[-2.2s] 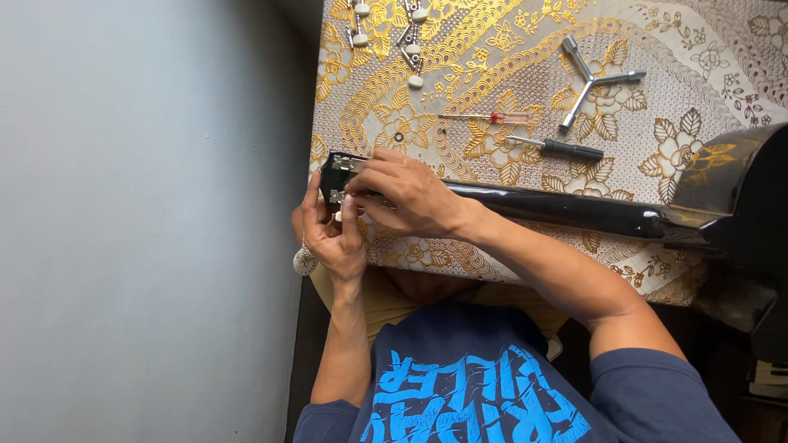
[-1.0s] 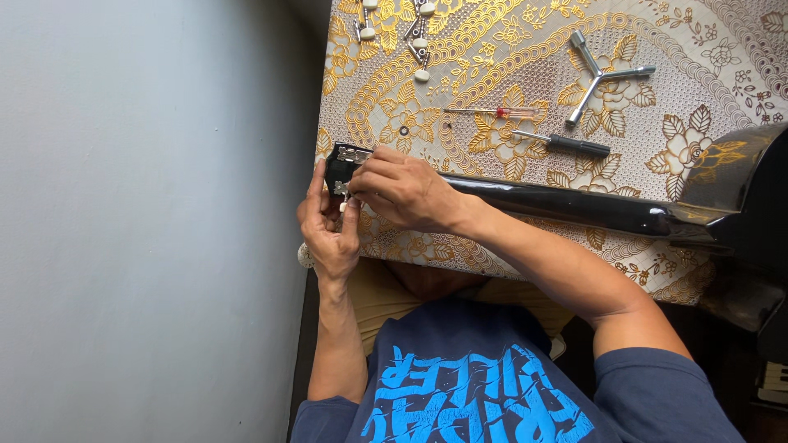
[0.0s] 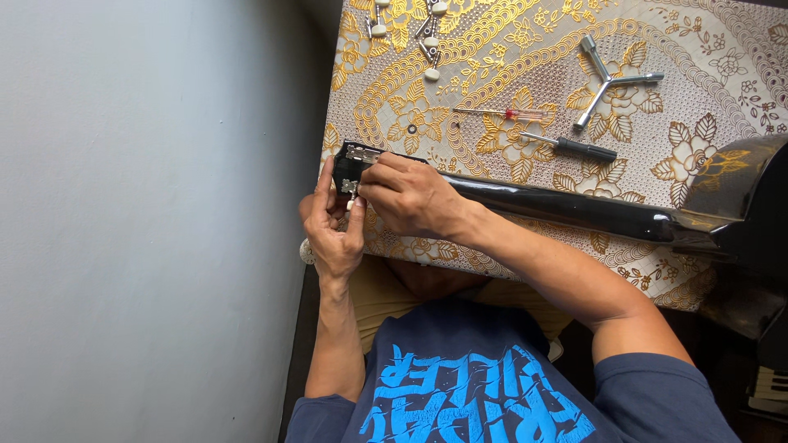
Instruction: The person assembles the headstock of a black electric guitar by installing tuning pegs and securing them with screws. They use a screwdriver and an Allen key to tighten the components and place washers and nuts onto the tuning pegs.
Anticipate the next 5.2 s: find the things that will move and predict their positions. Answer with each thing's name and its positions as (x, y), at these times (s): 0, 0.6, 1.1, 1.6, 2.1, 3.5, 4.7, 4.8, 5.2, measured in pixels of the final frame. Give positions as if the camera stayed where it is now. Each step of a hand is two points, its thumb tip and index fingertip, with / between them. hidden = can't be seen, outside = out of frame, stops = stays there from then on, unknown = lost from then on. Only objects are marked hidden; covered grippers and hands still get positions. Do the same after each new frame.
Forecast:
left hand: (355, 198)/(325, 161) (354, 199)/(321, 161) (352, 202)/(321, 165) (359, 214)/(346, 179) (361, 205)/(358, 186) (365, 202)/(362, 187) (350, 207)/(341, 173) (349, 206)/(326, 170) (350, 207)/(330, 171)

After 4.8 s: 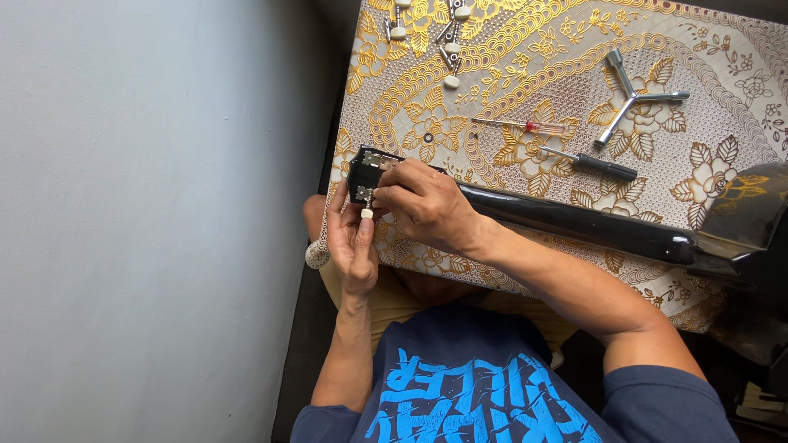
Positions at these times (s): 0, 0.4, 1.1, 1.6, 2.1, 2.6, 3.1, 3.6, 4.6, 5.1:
small metal tuner gear: hidden hidden hidden hidden hidden hidden (415, 95) (403, 64) stops
right hand: (378, 193)/(379, 200) (376, 199)/(375, 199) (382, 201)/(378, 197) (384, 201)/(383, 198) (382, 203)/(379, 199) (383, 202)/(381, 198) (421, 93)/(423, 94) (410, 58)/(418, 49) (407, 20)/(413, 18) (410, 15)/(403, 29)

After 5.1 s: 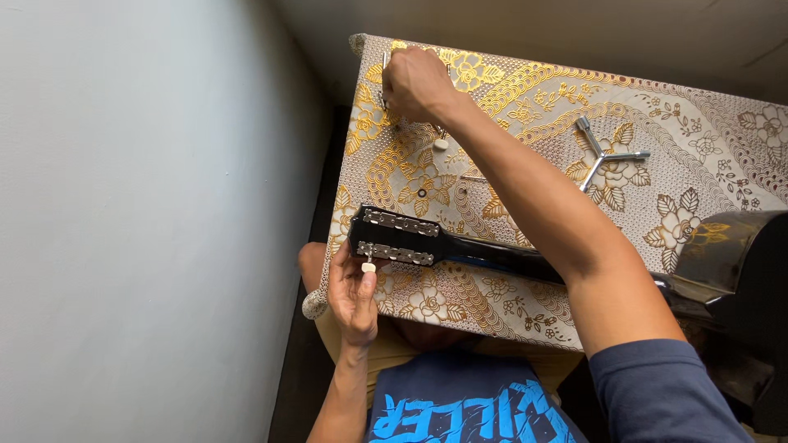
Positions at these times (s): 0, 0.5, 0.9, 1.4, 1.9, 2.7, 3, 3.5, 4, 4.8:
small metal tuner gear: hidden hidden hidden (413, 133) (405, 209) (372, 251) (373, 251) (374, 251) (375, 250) hidden
left hand: (369, 276)/(347, 240) (370, 276)/(348, 240) (371, 276)/(349, 241) (370, 276)/(348, 241) (370, 277)/(348, 238) (368, 275)/(348, 238) (366, 276)/(349, 240) (371, 278)/(348, 243) (376, 260)/(348, 245) (375, 260)/(362, 250)
right hand: (401, 88)/(395, 99) (408, 111)/(423, 117) (418, 119)/(414, 111) (419, 131)/(402, 105) (409, 212)/(393, 202) (375, 249)/(374, 242) (372, 254)/(372, 196) (374, 257)/(367, 198) (377, 252)/(371, 192) (469, 192)/(473, 194)

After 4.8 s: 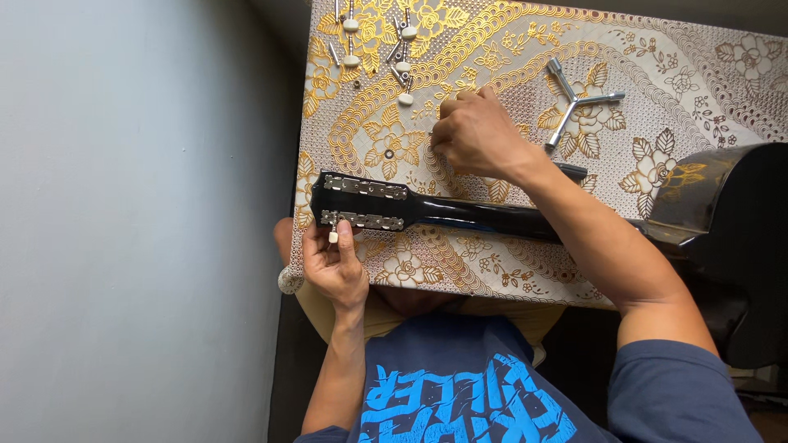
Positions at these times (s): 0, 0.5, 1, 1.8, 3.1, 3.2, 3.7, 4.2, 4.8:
black-handled screwdriver: (564, 170) (564, 170) (564, 170) hidden (344, 195) (339, 195) (335, 195) (322, 207) (331, 233)
small dark screw: (433, 149) (340, 217) (332, 222) hidden hidden hidden hidden hidden hidden
right hand: (437, 148)/(441, 150) (348, 215)/(351, 213) (344, 223)/(344, 229) (493, 148)/(503, 145) (348, 199)/(347, 150) (341, 199)/(336, 155) (338, 198)/(328, 155) (326, 211)/(309, 180) (343, 235)/(341, 230)

